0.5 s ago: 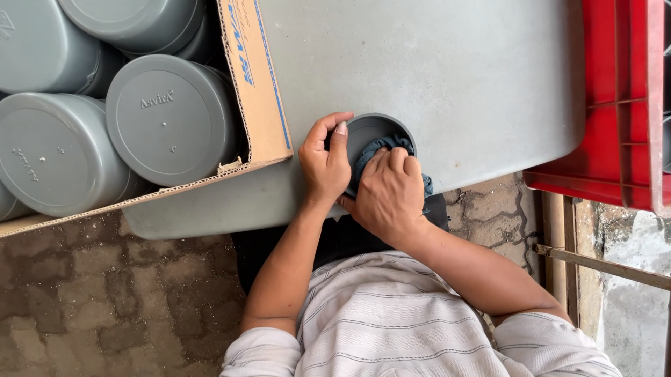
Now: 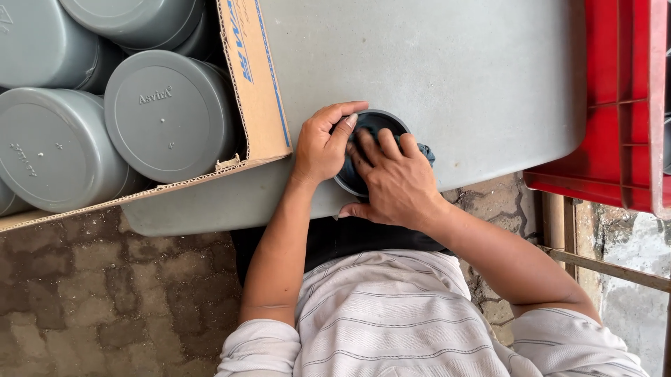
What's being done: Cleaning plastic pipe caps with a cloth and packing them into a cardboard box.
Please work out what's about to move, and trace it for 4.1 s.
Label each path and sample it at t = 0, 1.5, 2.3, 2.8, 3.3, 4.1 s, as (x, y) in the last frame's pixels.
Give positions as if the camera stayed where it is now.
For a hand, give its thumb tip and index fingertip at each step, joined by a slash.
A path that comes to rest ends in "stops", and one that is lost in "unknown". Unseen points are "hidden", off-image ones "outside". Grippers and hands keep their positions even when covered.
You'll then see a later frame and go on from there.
left hand: (353, 114)/(366, 106) (354, 105)/(368, 100) (347, 114)/(351, 101) (341, 110)/(352, 101) (352, 109)/(361, 100) (354, 107)/(363, 99)
right hand: (343, 216)/(350, 146) (340, 218)/(345, 150) (342, 205)/(350, 138) (328, 204)/(380, 148) (337, 225)/(345, 165) (346, 226)/(348, 161)

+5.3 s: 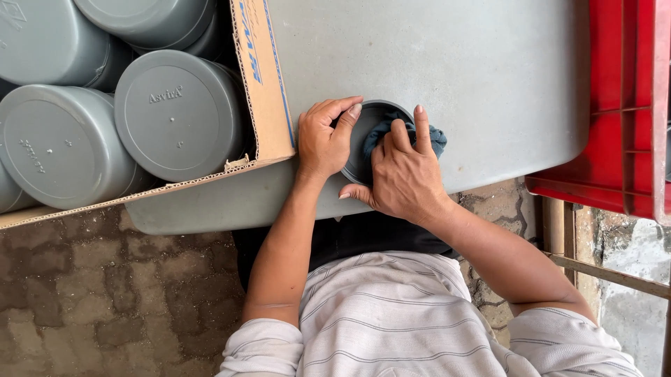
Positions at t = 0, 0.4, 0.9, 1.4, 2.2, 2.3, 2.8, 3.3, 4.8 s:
gray plastic pipe cap: (377, 145) (378, 144) (380, 143) (382, 139) (382, 133) (382, 133) (371, 100) (391, 97) outside
dark blue cloth: (406, 140) (401, 140) (399, 147) (411, 135) (411, 126) (410, 131) (421, 136) (435, 154) (47, 70)
left hand: (356, 105)/(363, 99) (358, 105)/(364, 101) (361, 105)/(364, 99) (354, 105)/(360, 98) (350, 105)/(357, 90) (349, 105)/(355, 90) (329, 101)/(331, 82) (372, 122)/(367, 97) outside
right hand: (341, 197)/(390, 156) (339, 204)/(357, 142) (347, 221)/(363, 164) (336, 188)/(386, 130) (337, 181)/(387, 128) (341, 181)/(392, 149) (407, 131)/(428, 142) (423, 129)/(436, 60) outside

